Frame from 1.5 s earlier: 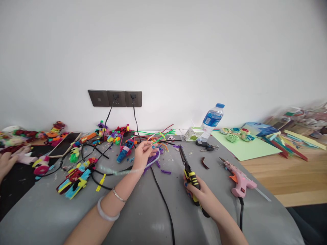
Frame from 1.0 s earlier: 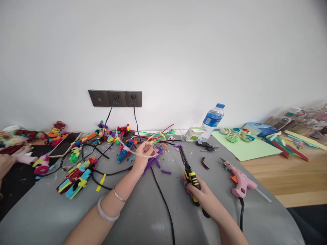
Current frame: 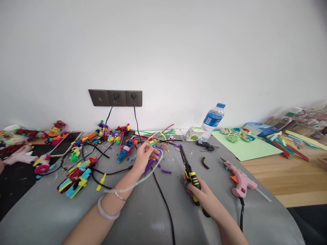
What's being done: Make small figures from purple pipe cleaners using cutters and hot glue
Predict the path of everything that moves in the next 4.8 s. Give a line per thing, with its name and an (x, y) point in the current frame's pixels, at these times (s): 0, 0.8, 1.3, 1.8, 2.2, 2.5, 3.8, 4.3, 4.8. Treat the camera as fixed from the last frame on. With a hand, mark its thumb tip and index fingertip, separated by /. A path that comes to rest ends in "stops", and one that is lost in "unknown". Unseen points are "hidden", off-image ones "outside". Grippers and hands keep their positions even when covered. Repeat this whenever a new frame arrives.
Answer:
long pale mint pipe cleaner: (145, 178) (155, 138) stops
left hand: (156, 145)/(151, 150) (155, 145)/(149, 151) (155, 145)/(150, 149) (158, 150)/(155, 148) (159, 149)/(155, 149) (158, 149)/(158, 147) (160, 155)/(161, 154) (158, 155)/(163, 154) (159, 155)/(165, 154)

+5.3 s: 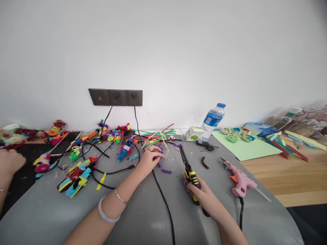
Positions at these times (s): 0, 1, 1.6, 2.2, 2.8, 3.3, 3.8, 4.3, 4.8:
long pale mint pipe cleaner: (161, 135) (164, 135) (156, 135) (137, 126) (147, 138) (152, 135) (151, 123) (144, 129) (153, 134)
left hand: (160, 157)/(166, 157) (154, 148)/(156, 147) (154, 147)/(151, 146) (157, 147)/(151, 149) (158, 150)/(155, 149) (157, 147)/(157, 147) (156, 145)/(159, 145) (151, 142)/(155, 150) (150, 143)/(152, 153)

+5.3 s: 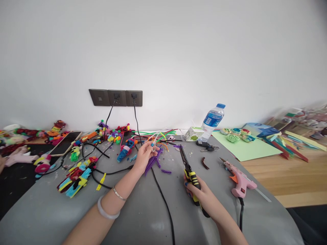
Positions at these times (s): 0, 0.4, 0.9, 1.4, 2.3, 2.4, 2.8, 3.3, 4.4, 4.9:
long pale mint pipe cleaner: (157, 134) (158, 128) (150, 137) (149, 136) (149, 134) (151, 133) (151, 134) (155, 134) (151, 132) (171, 141)
left hand: (155, 144)/(155, 144) (158, 147)/(157, 145) (158, 147)/(158, 145) (159, 147)/(159, 146) (154, 144)/(154, 147) (153, 143)/(154, 147) (153, 144)/(155, 150) (155, 144)/(151, 154) (152, 147)/(155, 145) (157, 150)/(160, 143)

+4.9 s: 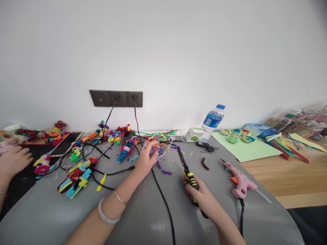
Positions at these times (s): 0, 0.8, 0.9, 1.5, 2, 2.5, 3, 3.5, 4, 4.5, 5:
yellow and black cutters: (190, 178) (185, 179) (185, 179) (185, 180) (186, 180) (188, 180) (191, 183) (206, 178) (197, 175) (194, 167) (193, 165)
long pale mint pipe cleaner: (171, 142) (168, 138) (168, 138) (168, 138) (168, 138) (167, 138) (167, 138) (167, 140) (167, 141) (157, 137) (154, 135)
short purple pipe cleaner piece: hidden (165, 152) (165, 152) (166, 153) (167, 153) (168, 155) (170, 156) (163, 150) (168, 166) stops
left hand: (157, 151)/(160, 143) (160, 154)/(163, 153) (160, 154)/(163, 153) (160, 153)/(163, 155) (161, 154)/(163, 156) (162, 155)/(165, 158) (162, 156)/(166, 159) (157, 152)/(159, 153) (161, 161)/(165, 161) (148, 153)/(154, 156) (151, 157)/(151, 157)
right hand: (186, 185)/(182, 179) (184, 188)/(181, 185) (184, 189)/(181, 185) (181, 187)/(178, 181) (182, 188)/(179, 176) (185, 190)/(182, 176) (193, 198)/(184, 178) (201, 186)/(198, 178) (198, 183)/(202, 172) (191, 170)/(198, 160) (190, 168)/(196, 159)

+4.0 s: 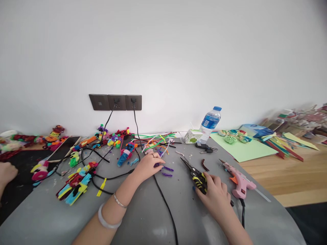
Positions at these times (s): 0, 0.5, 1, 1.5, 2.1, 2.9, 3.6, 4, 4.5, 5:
yellow and black cutters: (197, 177) (194, 169) (193, 167) (188, 161) (194, 163) stops
long pale mint pipe cleaner: (167, 143) (157, 139) (154, 138) hidden hidden hidden hidden hidden hidden hidden
long purple pipe cleaner: hidden (153, 160) (153, 160) (152, 144) (167, 150) (181, 147) (173, 149) stops
short purple pipe cleaner piece: hidden hidden hidden hidden (158, 165) (158, 164) (159, 152) stops
left hand: (161, 164)/(165, 164) (148, 156)/(154, 158) (152, 159)/(151, 160) (151, 147)/(149, 150) (157, 153)/(158, 153) (155, 163)/(159, 163) (158, 155)/(159, 152) (158, 154)/(158, 150) (158, 153)/(156, 151) (157, 149)/(155, 148)
right hand: (199, 185)/(203, 173) (191, 172)/(198, 162) (190, 170)/(196, 160) (189, 161)/(187, 156) (173, 142)/(167, 147) (174, 144)/(171, 144) (165, 149)/(165, 150) (164, 150)/(165, 151) (164, 150)/(165, 150) (164, 150)/(163, 152)

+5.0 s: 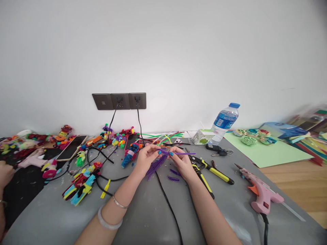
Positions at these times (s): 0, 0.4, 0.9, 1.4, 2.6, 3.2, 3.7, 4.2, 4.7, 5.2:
long purple pipe cleaner: (179, 154) (177, 154) (176, 155) (173, 156) (176, 152) (172, 151) (175, 153) stops
short purple pipe cleaner piece: (164, 152) (164, 155) (164, 156) (165, 161) (168, 170) stops
left hand: (162, 151)/(160, 149) (161, 150)/(160, 149) (162, 152)/(161, 150) (164, 156)/(163, 155) (165, 156)/(162, 157) (168, 165)/(165, 166) (163, 157)/(163, 154) (163, 157)/(164, 155) (163, 156)/(164, 155) (164, 156)/(165, 158)
right hand: (170, 152)/(169, 154) (169, 154)/(167, 156) (169, 155)/(167, 158) (169, 160)/(167, 163) (169, 155)/(169, 154) (170, 156)/(169, 153) (171, 154)/(172, 153) stops

